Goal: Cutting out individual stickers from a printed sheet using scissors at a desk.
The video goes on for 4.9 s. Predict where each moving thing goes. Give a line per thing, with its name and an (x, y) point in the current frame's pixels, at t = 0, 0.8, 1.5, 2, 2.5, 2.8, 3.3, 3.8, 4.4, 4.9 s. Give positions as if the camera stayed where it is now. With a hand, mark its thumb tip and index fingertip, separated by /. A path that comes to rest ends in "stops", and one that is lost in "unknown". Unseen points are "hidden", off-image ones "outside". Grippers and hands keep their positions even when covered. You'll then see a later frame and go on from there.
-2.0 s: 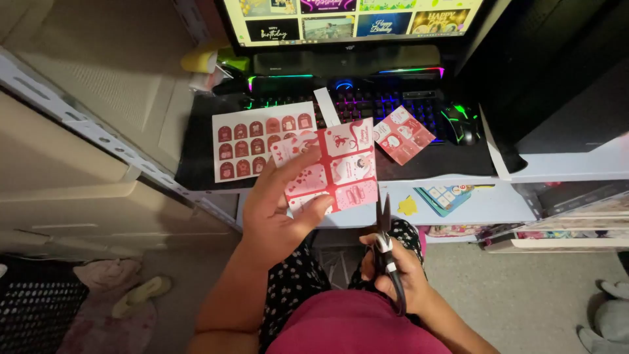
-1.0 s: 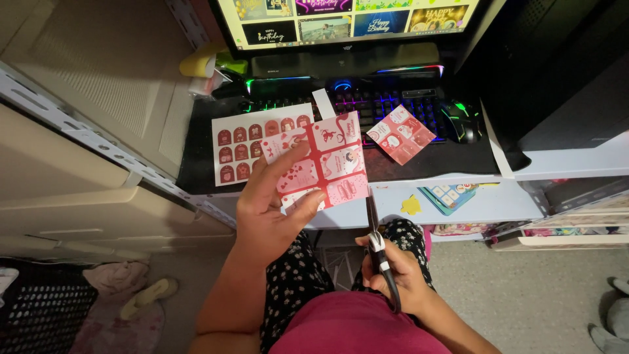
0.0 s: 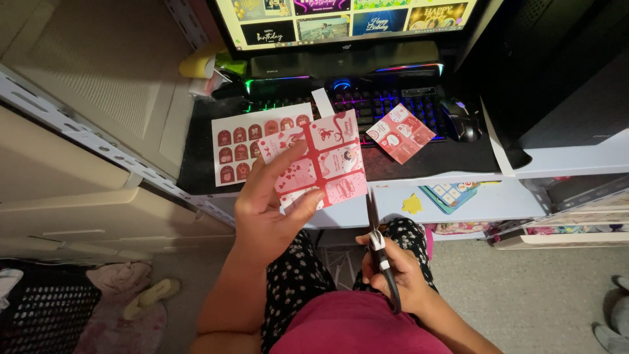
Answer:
pink sheet of six rectangular stickers: (314, 162) (318, 164) (318, 164) (320, 165) (326, 172) (325, 171) (332, 179) (332, 179) (336, 188) (334, 187)
left hand: (320, 195)/(299, 151) (323, 197)/(303, 152) (322, 196)/(301, 151) (324, 197)/(303, 152) (330, 204)/(313, 159) (327, 202)/(311, 159) (333, 208)/(318, 166) (331, 208)/(318, 166) (334, 215)/(325, 174) (334, 216)/(323, 174)

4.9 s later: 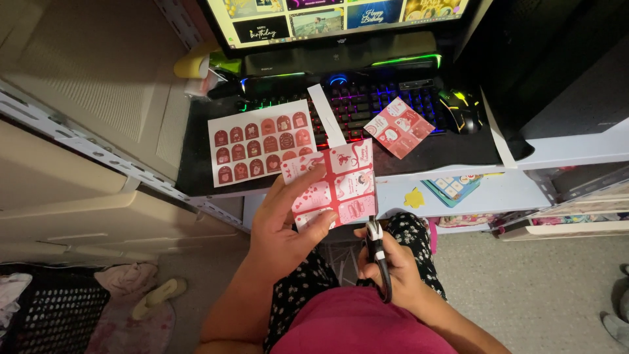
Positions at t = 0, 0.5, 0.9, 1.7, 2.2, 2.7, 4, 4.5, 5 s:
pink sheet of six rectangular stickers: (330, 186) (338, 192) (337, 191) (340, 197) (338, 197) (340, 202) stops
left hand: (331, 215)/(319, 173) (336, 220)/(326, 177) (336, 219)/(325, 177) (339, 224)/(328, 183) (337, 225)/(326, 183) (338, 230)/(330, 191) stops
right hand: (367, 272)/(358, 235) (373, 273)/(359, 233) (369, 270)/(360, 232) (372, 268)/(360, 225) (371, 272)/(360, 222) stops

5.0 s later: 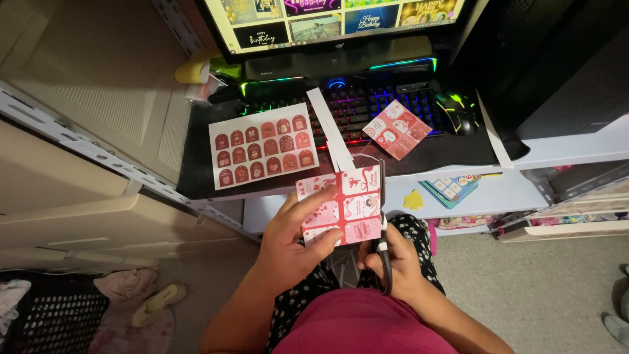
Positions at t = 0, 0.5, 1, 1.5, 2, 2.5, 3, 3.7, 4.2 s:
black-handled scissors: (383, 230) (453, 156) (469, 186) (479, 179) (466, 169) (447, 190) (434, 211) (350, 270) (358, 260)
pink sheet of six rectangular stickers: (340, 206) (357, 219) (358, 188) (379, 154) (405, 154) (378, 100) (396, 121) stops
white sheet of dark red arched stickers: (263, 147) (263, 147) (263, 147) (263, 147) (263, 147) (263, 147) (263, 147) (245, 164) (243, 150)
left hand: (338, 233)/(330, 194) (348, 243)/(351, 192) (342, 192)/(323, 134) (358, 155)/(354, 118) (387, 154)/(383, 108) (352, 97)/(347, 66) (306, 99)/(301, 69) (209, 184)/(213, 166) (235, 209)/(215, 190)
right hand: (370, 261)/(362, 221) (404, 186)/(416, 155) (419, 197)/(447, 177) (437, 186)/(466, 162) (428, 186)/(454, 163) (425, 208)/(448, 189) (420, 229)/(432, 208) (372, 302)/(339, 279) (359, 313)/(353, 293)

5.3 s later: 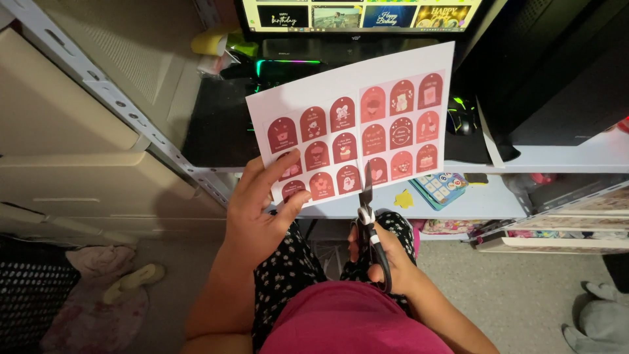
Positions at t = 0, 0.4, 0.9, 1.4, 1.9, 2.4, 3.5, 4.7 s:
black-handled scissors: (367, 217) (364, 217) (339, 214) (304, 209) (293, 202) (287, 196) (261, 178) (261, 139)
white sheet of dark red arched stickers: (354, 128) (352, 127) (311, 133) (253, 146) (249, 154) (248, 153) (214, 136) (198, 144)
left hand: (304, 196)/(295, 158) (303, 196)/(292, 159) (278, 200)/(264, 165) (246, 199)/(228, 168) (246, 198)/(229, 168) (246, 196)/(229, 167) (216, 184)/(196, 156) (201, 185)/(184, 165)
right hand: (379, 274)/(350, 243) (374, 268)/(350, 244) (346, 257)/(332, 246) (308, 243)/(304, 250) (296, 222)/(290, 235) (286, 208)/(285, 225) (254, 184)/(256, 197) (250, 161)/(253, 164)

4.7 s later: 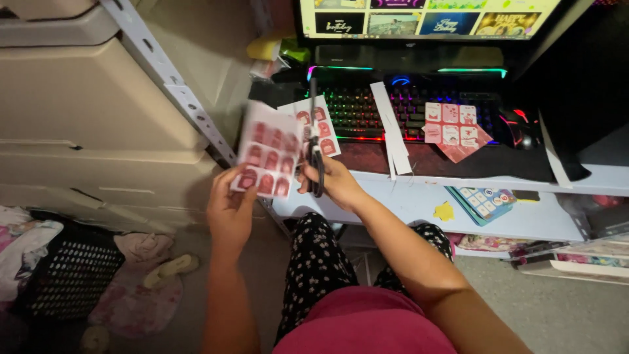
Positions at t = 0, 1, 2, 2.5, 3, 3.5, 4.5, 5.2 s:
black-handled scissors: (313, 146) (482, 158) (476, 190) (421, 234) (421, 232) (423, 231) (425, 232) (432, 234)
white sheet of dark red arched stickers: (268, 151) (379, 163) (361, 160) (375, 154) (375, 157) (375, 156) (392, 150) (399, 163)
left hand: (255, 188)/(242, 168) (339, 155)/(340, 126) (401, 188)/(395, 206) (412, 187)/(404, 177) (415, 192)/(410, 176) (414, 193)/(410, 179) (378, 191)/(328, 132) (376, 202)/(373, 174)
right hand: (302, 167)/(303, 170) (411, 188)/(430, 177) (433, 239)/(423, 213) (426, 284)/(396, 257) (427, 277)/(399, 258) (430, 275)/(401, 260) (429, 273)/(401, 252) (437, 276)/(407, 255)

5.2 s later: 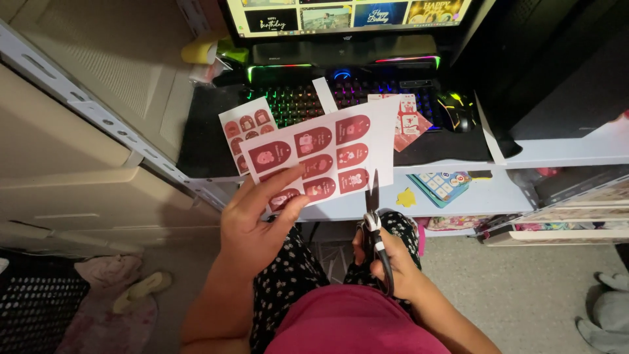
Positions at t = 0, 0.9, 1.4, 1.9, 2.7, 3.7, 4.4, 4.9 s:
white sheet of dark red arched stickers: (322, 157) (327, 159) (327, 160) (329, 161) (327, 162) (341, 181) (336, 184) (342, 191)
left hand: (305, 200)/(298, 172) (310, 204)/(303, 174) (309, 205)/(302, 175) (310, 206)/(305, 178) (309, 206)/(304, 178) (318, 218)/(316, 191) (313, 224)/(311, 194) (318, 226)/(319, 200)

